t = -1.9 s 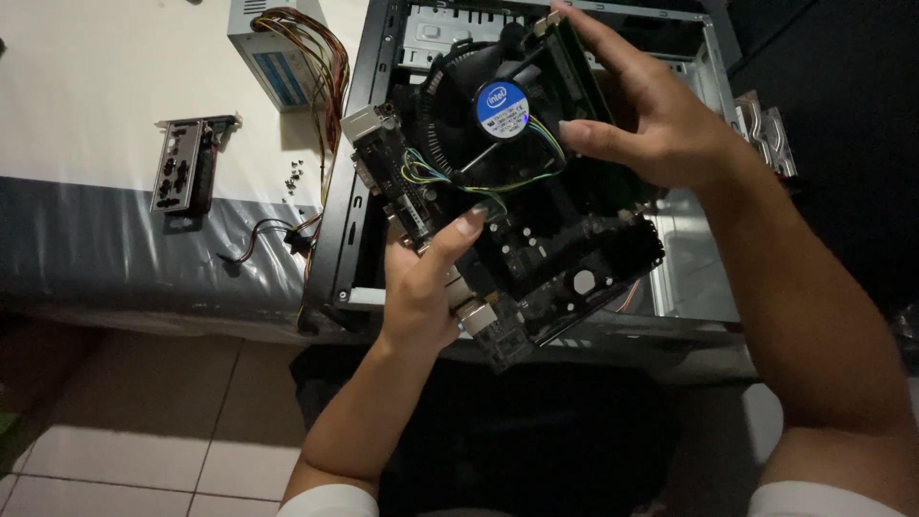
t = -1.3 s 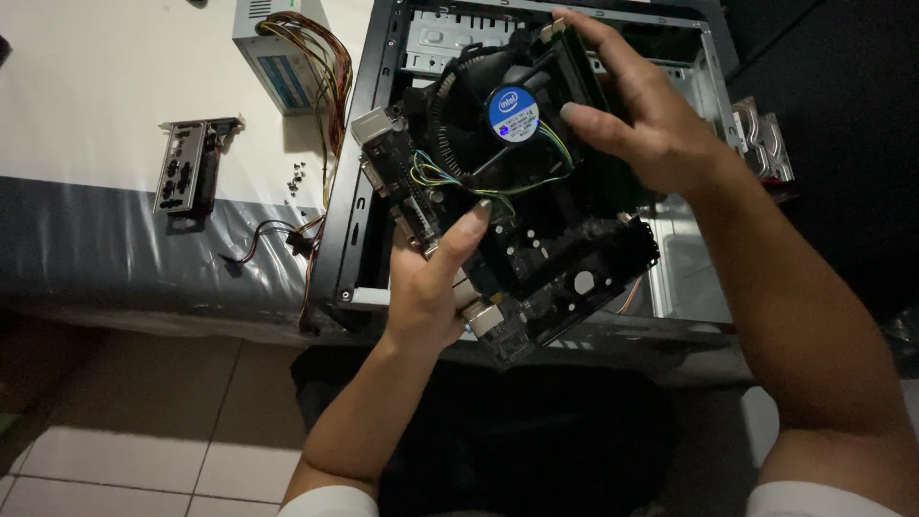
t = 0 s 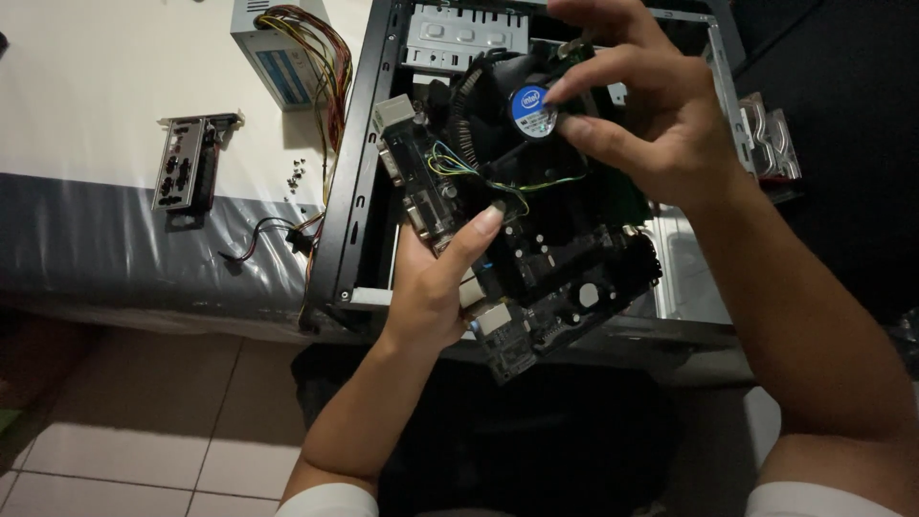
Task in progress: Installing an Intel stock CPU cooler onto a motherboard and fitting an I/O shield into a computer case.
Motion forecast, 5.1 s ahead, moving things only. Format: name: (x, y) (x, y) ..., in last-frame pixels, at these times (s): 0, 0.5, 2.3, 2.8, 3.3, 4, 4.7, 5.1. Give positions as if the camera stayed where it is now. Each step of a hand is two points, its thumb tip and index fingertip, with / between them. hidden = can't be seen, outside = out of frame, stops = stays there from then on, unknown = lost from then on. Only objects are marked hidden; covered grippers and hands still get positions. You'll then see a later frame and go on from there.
black motherboard with Intel CPU cooler: (520, 203) (524, 202) (563, 181) (532, 184) (3, 311) (87, 292) (223, 261) (279, 233)
left hand: (493, 213)/(488, 171) (498, 213)/(497, 173) (552, 253)/(559, 224) (506, 291)/(492, 242) outside (67, 343)/(76, 350) (226, 291)/(230, 304) (239, 277)/(264, 322)
right hand: (568, 128)/(558, 100) (598, 135)/(567, 109) (673, 115)/(678, 129) (582, 42)/(603, 97) (548, 111)/(551, 114) (528, 160)/(536, 147) (533, 153)/(544, 142) (750, 220)/(751, 170)

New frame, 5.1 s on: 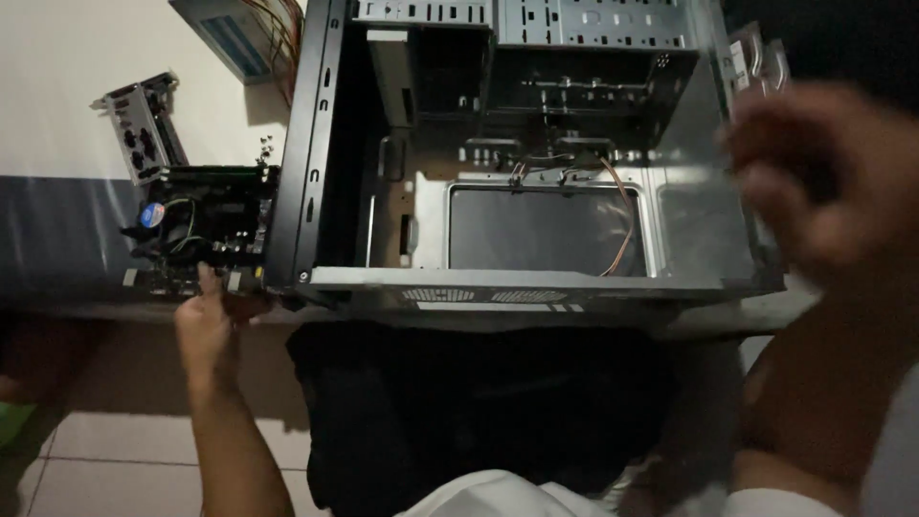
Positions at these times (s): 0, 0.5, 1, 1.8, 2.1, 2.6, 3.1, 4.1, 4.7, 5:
silver metal I/O shield: (138, 134) (138, 134) (109, 122) (468, 84) (488, 159) (476, 177) (475, 182) (478, 176) (453, 98) (446, 137)
left hand: (203, 270)/(238, 313) (119, 271)/(130, 302) (132, 146)/(111, 160) (420, 88)/(424, 75) (449, 126)/(442, 133) (445, 147)/(440, 146) (445, 151)/(437, 146) (436, 173)/(443, 163) (435, 95)/(440, 74) (437, 107)/(429, 72)
right hand: (729, 164)/(730, 107) (706, 218)/(711, 189) (710, 220)/(714, 191) (533, 68)/(599, 40) (501, 142)/(500, 146) (489, 165)/(487, 169) (490, 175)/(493, 177) (519, 169)/(492, 165) (478, 118)/(485, 107) (464, 159)/(470, 151)

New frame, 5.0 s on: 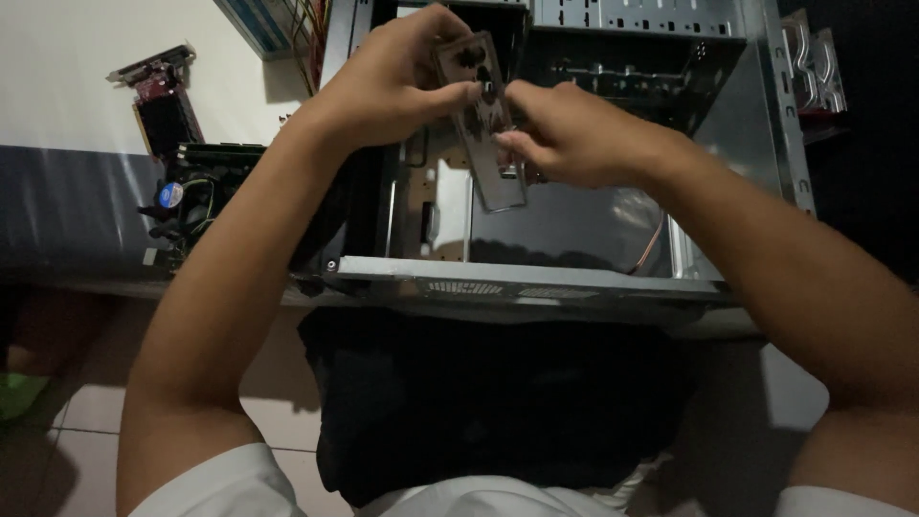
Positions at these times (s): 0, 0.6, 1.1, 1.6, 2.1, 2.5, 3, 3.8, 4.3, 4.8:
silver metal I/O shield: (482, 122) (475, 139) (469, 145) (476, 121) (480, 113) (477, 109) (482, 121) (476, 137) (467, 145) (466, 148)
left hand: (475, 90)/(470, 53) (476, 101)/(472, 88) (472, 108)/(469, 114) (475, 85)/(469, 50) (480, 84)/(467, 80) (479, 85)/(462, 89) (476, 81)/(450, 88) (485, 113)/(472, 114) (482, 118)/(472, 123) (483, 122)/(475, 126)
right hand: (498, 146)/(505, 139) (487, 164)/(481, 156) (486, 168)/(490, 162) (489, 144)/(486, 138) (495, 138)/(502, 127) (492, 144)/(493, 134) (501, 120)/(491, 100) (512, 112)/(494, 103) (501, 124)/(490, 119) (500, 125)/(492, 121)

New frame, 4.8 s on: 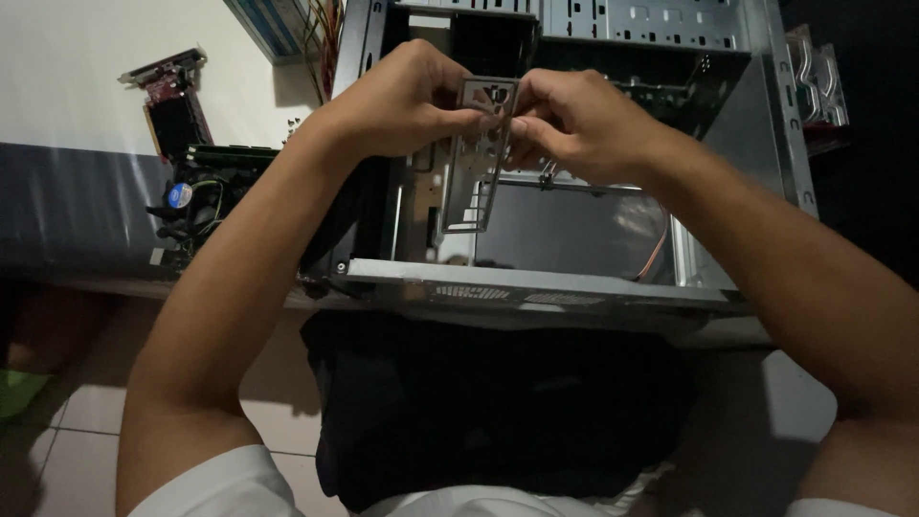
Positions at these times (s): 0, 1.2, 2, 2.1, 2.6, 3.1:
right hand: (511, 131)/(503, 127) (507, 135)/(499, 127) (533, 149)/(540, 139) (529, 148)/(544, 145) (512, 146)/(506, 153) (504, 155)/(498, 159)

